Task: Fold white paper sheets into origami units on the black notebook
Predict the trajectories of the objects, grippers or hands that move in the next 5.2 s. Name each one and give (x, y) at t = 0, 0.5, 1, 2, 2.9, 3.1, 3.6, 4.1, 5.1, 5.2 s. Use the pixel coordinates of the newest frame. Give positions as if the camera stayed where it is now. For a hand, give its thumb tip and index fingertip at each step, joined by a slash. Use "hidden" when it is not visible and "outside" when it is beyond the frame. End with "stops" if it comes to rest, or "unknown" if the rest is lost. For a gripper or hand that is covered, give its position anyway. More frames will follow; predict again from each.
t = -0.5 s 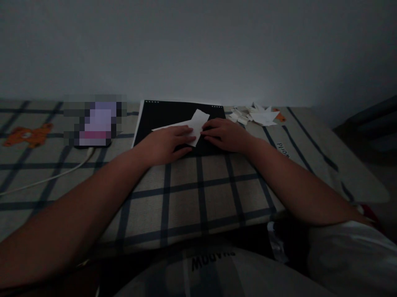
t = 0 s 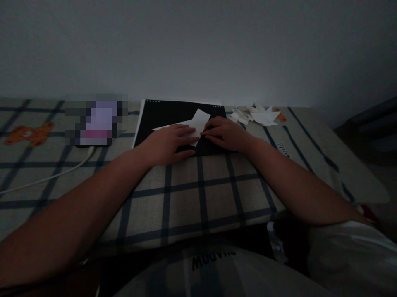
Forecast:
right hand: (206, 136)/(200, 139) (205, 133)/(201, 138) (207, 127)/(204, 130) (209, 123)/(207, 129) (202, 141)/(201, 147) (200, 145)/(204, 152) (199, 149)/(201, 154) (199, 146)/(197, 153) (207, 125)/(208, 131) (208, 123)/(209, 130)

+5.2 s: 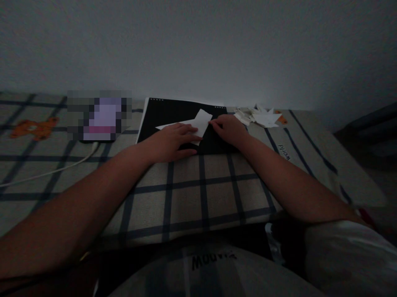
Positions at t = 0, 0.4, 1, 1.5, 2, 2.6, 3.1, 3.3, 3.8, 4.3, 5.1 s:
folded white paper sheet: (194, 124) (194, 124) (198, 128) (196, 136) (195, 137) (191, 147) (192, 153) stops
left hand: (195, 151)/(199, 141) (195, 151)/(199, 142) (193, 151)/(199, 146) (192, 145)/(197, 128) (187, 133)/(195, 124) (188, 137)/(193, 134) (192, 143)/(201, 138) (191, 142)/(198, 139) (190, 140)/(194, 138) (191, 141)/(196, 129) (192, 140)/(196, 129)
right hand: (210, 123)/(211, 130) (211, 118)/(210, 125) (213, 124)/(208, 110) (212, 127)/(200, 116) (213, 125)/(201, 119) (214, 122)/(204, 123) (209, 128)/(200, 127) stops

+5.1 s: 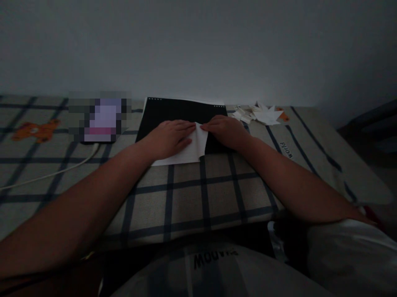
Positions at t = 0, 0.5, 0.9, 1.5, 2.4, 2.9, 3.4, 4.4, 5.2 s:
folded white paper sheet: (190, 152) (190, 152) (191, 152) (191, 153) (192, 153) (193, 153) (191, 140) (195, 127) (195, 125)
left hand: (192, 139)/(196, 128) (191, 138)/(196, 128) (191, 139)/(196, 128) (192, 139)/(196, 128) (193, 140)/(196, 127) (193, 140)/(197, 128) (187, 131)/(192, 127) (189, 143)/(194, 128) (190, 142)/(193, 130)
right hand: (208, 128)/(199, 129) (208, 129)/(199, 130) (208, 128)/(199, 129) (209, 129)/(197, 127) (209, 129)/(199, 129) (210, 129)/(197, 125) (203, 138)/(195, 140) (203, 144)/(196, 147) (203, 144)/(195, 148)

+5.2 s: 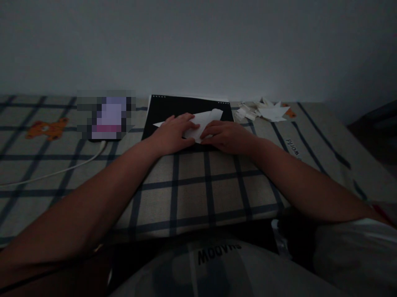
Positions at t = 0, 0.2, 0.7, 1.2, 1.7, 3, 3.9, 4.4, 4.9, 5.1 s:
left hand: (194, 140)/(197, 127) (195, 140)/(198, 127) (194, 139)/(197, 127) (192, 139)/(197, 128) (193, 138)/(196, 127) (191, 133)/(197, 124) stops
right hand: (207, 141)/(199, 145) (207, 141)/(198, 146) (208, 140)/(198, 144) (209, 140)/(201, 142) (210, 135)/(204, 138) (206, 139)/(198, 142) (204, 143)/(198, 145) (207, 135)/(196, 137) (205, 140)/(197, 142) (206, 138)/(199, 142)

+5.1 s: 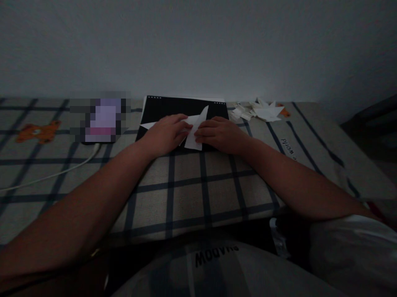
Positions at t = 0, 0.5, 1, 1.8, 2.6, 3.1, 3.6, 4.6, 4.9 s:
folded white paper sheet: (192, 127) (191, 132) (192, 130) (186, 127) (189, 129) (187, 138) stops
left hand: (186, 132)/(191, 128) (186, 133)/(190, 129) (187, 132)/(190, 129) (180, 128)/(184, 123) (184, 130)/(188, 128) (188, 133)/(193, 127) stops
right hand: (202, 139)/(195, 143) (202, 137)/(194, 140) (202, 137)/(196, 141) (200, 162)/(185, 132) (203, 136)/(191, 135) (200, 145)/(195, 145) (198, 145)/(191, 148) (201, 140)/(196, 143) (202, 140)/(196, 144)

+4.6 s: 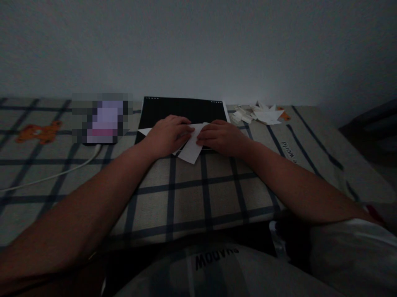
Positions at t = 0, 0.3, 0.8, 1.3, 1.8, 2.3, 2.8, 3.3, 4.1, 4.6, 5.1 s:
folded white paper sheet: (189, 140) (189, 141) (187, 141) (183, 145) (172, 153) (172, 153) (172, 154) (172, 154) (169, 148) (170, 152) hidden
white paper strip: hidden hidden (197, 145) (190, 146) (190, 148) (194, 147) (192, 149) (196, 149) (204, 105) (201, 109) (207, 103)
left hand: (191, 135)/(193, 132) (191, 134)/(193, 131) (191, 135)/(194, 130) (187, 130)/(190, 127) (188, 132)/(190, 126) (188, 132)/(191, 127) (190, 131)/(193, 129) (190, 131)/(193, 130) (179, 126)/(185, 118) (185, 131)/(185, 129) unknown
right hand: (202, 142)/(197, 145) (203, 142)/(197, 146) (205, 141)/(199, 144) (201, 141)/(196, 142) (201, 141)/(196, 143) (202, 140)/(197, 142) (204, 137)/(198, 140) (207, 136)/(199, 140) (211, 120)/(207, 121) (204, 122)/(203, 124) (208, 116)/(208, 118)

